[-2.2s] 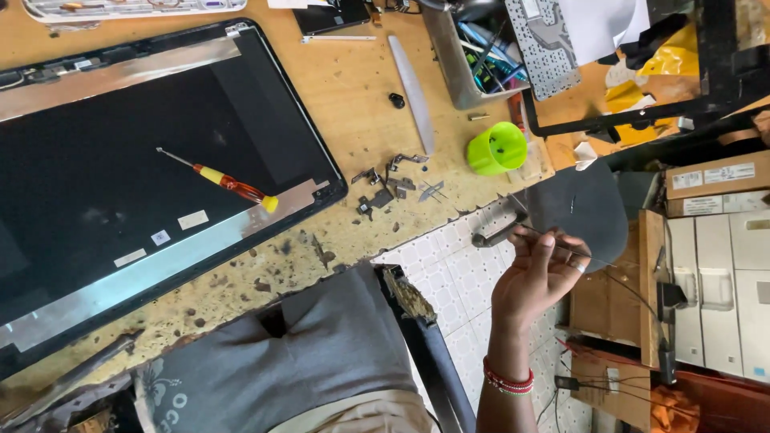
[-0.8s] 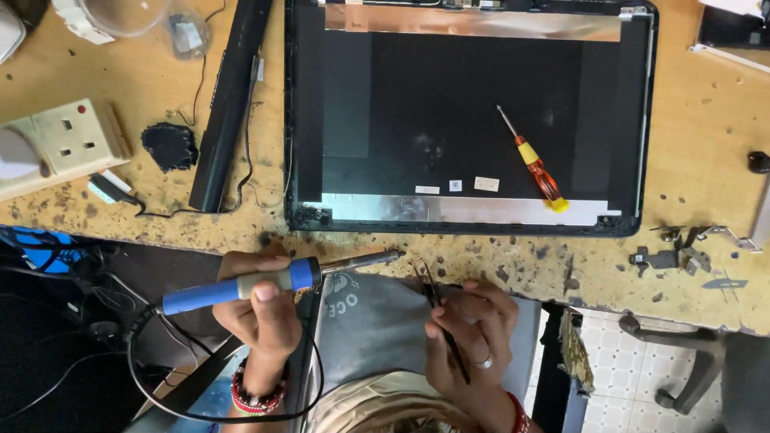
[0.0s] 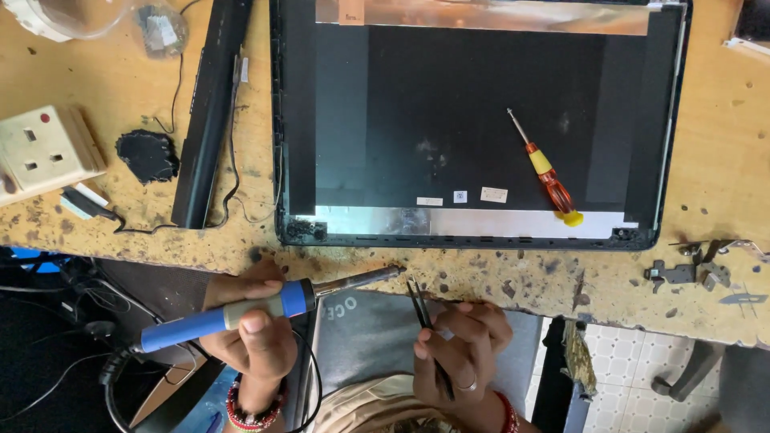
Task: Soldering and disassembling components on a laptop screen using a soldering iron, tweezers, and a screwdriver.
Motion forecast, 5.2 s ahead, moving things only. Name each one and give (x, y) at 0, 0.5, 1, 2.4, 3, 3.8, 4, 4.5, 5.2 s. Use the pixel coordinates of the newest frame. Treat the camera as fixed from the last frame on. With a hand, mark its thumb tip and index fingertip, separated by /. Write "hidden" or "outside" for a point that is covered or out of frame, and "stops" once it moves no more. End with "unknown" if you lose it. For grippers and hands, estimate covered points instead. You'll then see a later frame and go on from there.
black tweezers: (431, 340) (428, 337) (424, 331) (422, 334) (418, 334) (442, 354) (444, 353) (440, 350) (431, 351)
left hand: (253, 317)/(268, 293) (254, 316)/(271, 292) (256, 316)/(267, 293) (257, 319)/(270, 295) (256, 317)/(273, 294) (255, 316)/(274, 289) (256, 311)/(276, 284) stops
right hand: (425, 344)/(422, 342) (423, 339)/(419, 341) (419, 327)/(412, 334) (417, 330)/(411, 339) (409, 336)/(408, 336) (434, 362)/(429, 350) (436, 360)/(432, 346) (437, 347)/(438, 350) (427, 346)/(421, 351)

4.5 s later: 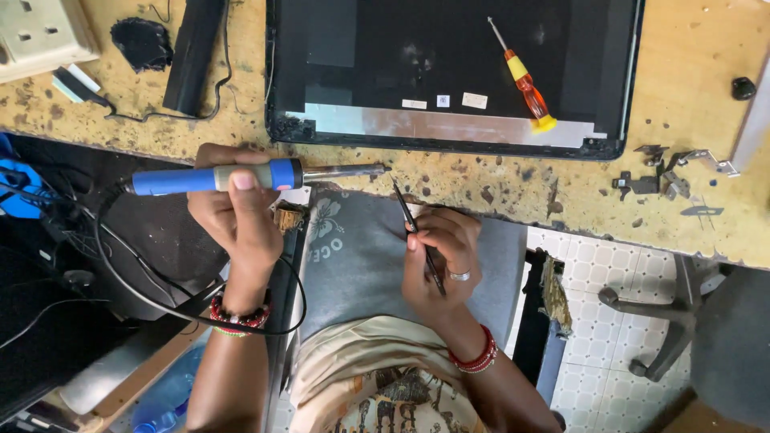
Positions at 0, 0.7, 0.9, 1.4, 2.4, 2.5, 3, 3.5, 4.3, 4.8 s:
blue soldering iron: (262, 176) (258, 180) (258, 179) (259, 181) (248, 173) stops
black tweezers: (417, 237) (409, 240) (408, 239) (415, 242) (412, 239) (415, 240) (432, 234) (444, 234) (458, 234) (462, 231)
left hand: (239, 168)/(267, 152) (237, 173)/(267, 158) (237, 175)/(267, 159) (236, 176)/(267, 160) (210, 174)/(243, 155) (210, 173)/(243, 154) (213, 170)/(244, 152) stops
right hand: (415, 232)/(416, 237) (406, 234)/(399, 241) (405, 231)/(398, 239) (415, 236)/(411, 238) (410, 232)/(407, 237) (413, 232)/(410, 237) (427, 221)/(430, 228) (433, 217)/(441, 221) (446, 217)/(450, 220) (451, 213)/(451, 216)

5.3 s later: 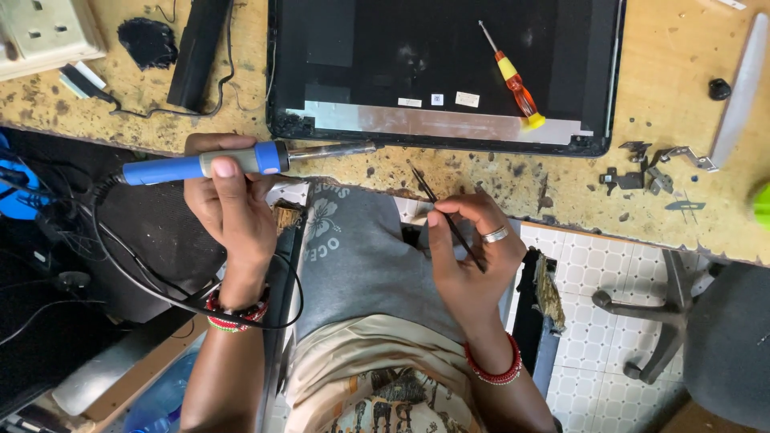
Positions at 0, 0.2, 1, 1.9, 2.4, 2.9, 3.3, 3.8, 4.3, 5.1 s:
blue soldering iron: (254, 159) (254, 158) (252, 161) (243, 162) outside hidden outside outside outside outside
black tweezers: (449, 219) (453, 215) (495, 190) (522, 213) (549, 240) (542, 228) stops
left hand: (221, 162)/(250, 144) (221, 162)/(250, 144) (220, 164)/(249, 145) (210, 166)/(244, 141) outside unknown
right hand: (434, 206)/(437, 207) (439, 204)/(440, 204) (458, 179)/(471, 177) (481, 190)/(494, 188) (534, 224)/(530, 224) (521, 210)/(521, 199) (520, 214)/(523, 200) (512, 213)/(516, 200) stops

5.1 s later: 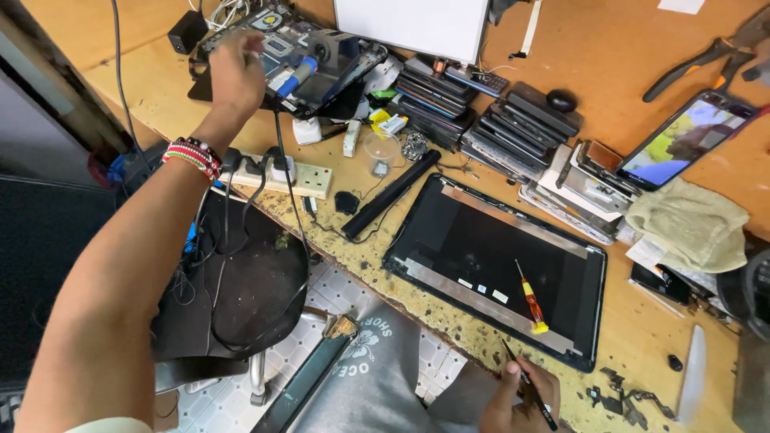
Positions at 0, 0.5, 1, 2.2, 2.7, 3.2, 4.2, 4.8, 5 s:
black tweezers: (529, 384) (539, 394) (587, 415) (501, 318) (407, 328) (421, 317) stops
left hand: (245, 60)/(265, 41) outside outside (440, 357)/(449, 337) (413, 336)/(421, 317) (426, 318)/(433, 314) (433, 315)/(444, 312) stops
right hand: (512, 361)/(516, 359) (529, 377)/(523, 367) (582, 419)/(574, 398) (509, 349)/(507, 341) (509, 342)/(514, 336) (547, 317)/(558, 306) (555, 322)/(561, 313) (550, 321)/(558, 312) (537, 314)/(556, 305)

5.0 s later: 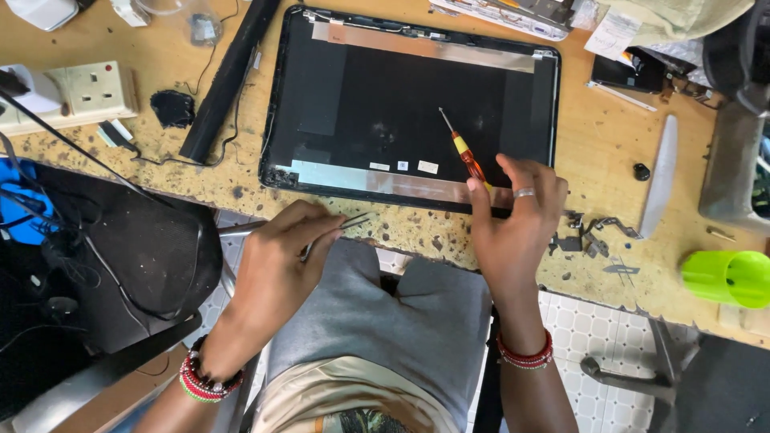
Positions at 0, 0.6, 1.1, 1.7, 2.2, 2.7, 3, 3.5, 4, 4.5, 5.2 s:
black tweezers: (330, 232) (323, 243) (347, 240) (311, 221) (283, 245) (281, 245) (280, 244) (278, 245) (278, 243) (276, 243) (312, 235)
red and yellow screwdriver: (464, 150) (473, 147) (471, 176) (468, 210) (423, 203) (417, 203) (416, 204) (413, 206) (414, 207) (411, 208) (418, 211)
left hand: (338, 229)/(347, 220) (344, 243)/(346, 224) (351, 233)/(372, 224) (327, 219)/(333, 196) (286, 244)/(301, 228) (286, 240)/(300, 224) (285, 239)/(300, 223) (285, 238)/(299, 221) (284, 237)/(299, 219) (282, 238)/(296, 220) (318, 232)/(325, 228)
right hand: (475, 178)/(496, 159) (474, 169)/(479, 161) (473, 194)/(477, 186) (474, 220)/(479, 209) (406, 205)/(429, 178) (395, 204)/(412, 169) (395, 204)/(411, 171) (389, 206)/(403, 176) (389, 207)/(403, 177) (386, 210)/(398, 182) (395, 213)/(411, 193)

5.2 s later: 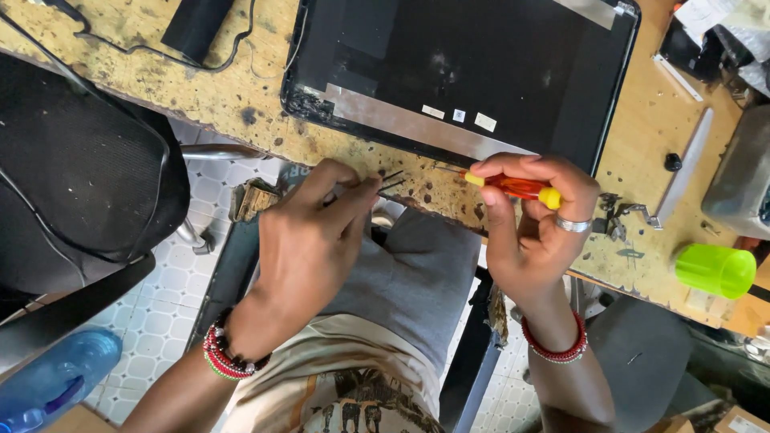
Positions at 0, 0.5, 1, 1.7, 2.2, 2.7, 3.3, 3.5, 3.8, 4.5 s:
black tweezers: (359, 195) (368, 187) stops
red and yellow screwdriver: (493, 183) (488, 179) (478, 179) (470, 181) (468, 183) (469, 182) (470, 177) (472, 174) (473, 165) (462, 174)
left hand: (365, 192)/(377, 188) (387, 182)/(386, 180) (381, 180)/(384, 183) (367, 176)/(383, 185) (366, 176)/(381, 191) (368, 178)/(382, 189) (372, 174)/(381, 190) (370, 175)/(380, 192) stops
right hand: (490, 188)/(527, 170) (488, 189)/(518, 169) (480, 186)/(503, 165) (471, 186)/(487, 167) (466, 187)/(482, 169) (469, 187)/(487, 171) (474, 183)/(493, 165) (477, 178)/(495, 156) (477, 165)/(497, 142) (465, 178)/(478, 156)

